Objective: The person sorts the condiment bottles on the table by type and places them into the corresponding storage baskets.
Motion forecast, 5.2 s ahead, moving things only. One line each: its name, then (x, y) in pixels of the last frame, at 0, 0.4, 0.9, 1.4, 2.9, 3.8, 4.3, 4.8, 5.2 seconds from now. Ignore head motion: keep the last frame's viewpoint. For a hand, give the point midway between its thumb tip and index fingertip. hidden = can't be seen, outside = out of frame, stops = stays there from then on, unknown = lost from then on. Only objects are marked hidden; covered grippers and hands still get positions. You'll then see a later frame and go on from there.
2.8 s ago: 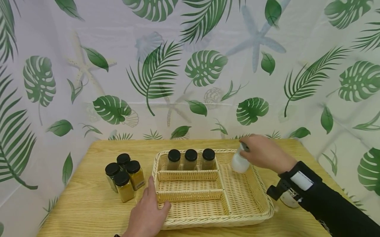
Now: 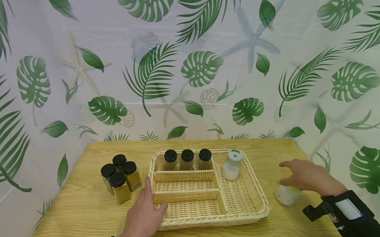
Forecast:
white shaker with light green lid: (288, 194) (286, 192) (287, 191) (284, 184) (250, 178) (239, 188) stops
right hand: (278, 170) (283, 176) (285, 177) (282, 170) (248, 167) (238, 172) (239, 173) stops

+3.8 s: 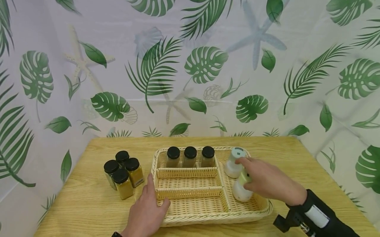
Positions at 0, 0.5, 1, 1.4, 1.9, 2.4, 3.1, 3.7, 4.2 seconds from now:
right hand: (241, 170) (242, 172) (241, 174) (240, 173) (239, 172) (250, 160) (252, 164) stops

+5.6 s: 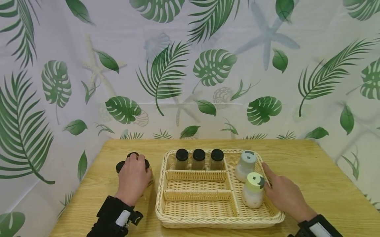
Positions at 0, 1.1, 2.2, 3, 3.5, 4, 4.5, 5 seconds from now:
black-lidded jar of yellow spice: (147, 169) (157, 159) (211, 174) (219, 181) (220, 182) (219, 178) stops
left hand: (155, 161) (165, 150) (215, 165) (223, 173) (223, 172) (220, 168) (205, 169) (185, 169)

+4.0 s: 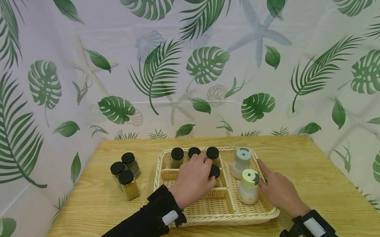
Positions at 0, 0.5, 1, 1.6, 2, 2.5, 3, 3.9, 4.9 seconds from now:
black-lidded jar of yellow spice: (129, 185) (129, 185) (129, 185) (132, 185) (133, 184) (133, 184) (133, 184) (136, 182) (151, 164)
left hand: (216, 166) (200, 167) (181, 168) (157, 166) (146, 165) (144, 167) (142, 170) (146, 168) (160, 154)

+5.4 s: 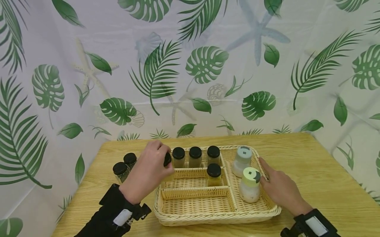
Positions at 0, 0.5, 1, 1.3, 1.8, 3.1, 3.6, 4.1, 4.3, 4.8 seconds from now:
black-lidded jar of yellow spice: (168, 166) (177, 174) (182, 175) (182, 176) (181, 176) (178, 175) stops
black-lidded jar of green herbs: (131, 161) (131, 161) (131, 161) (131, 161) (131, 161) (131, 161) (135, 165) (136, 166) (136, 165) (138, 161)
left hand: (177, 156) (185, 163) (188, 168) (189, 169) (189, 166) (148, 151) (141, 155) (143, 157) (143, 156) (146, 149)

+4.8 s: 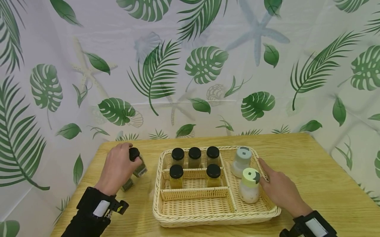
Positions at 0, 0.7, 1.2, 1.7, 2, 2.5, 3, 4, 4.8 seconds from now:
black-lidded jar of green herbs: (138, 163) (150, 163) (169, 171) (192, 179) (206, 185) (217, 195) (221, 198) (217, 197) (217, 197)
left hand: (145, 149) (158, 149) (176, 157) (199, 166) (210, 176) (217, 185) (220, 188) (218, 176) (168, 157)

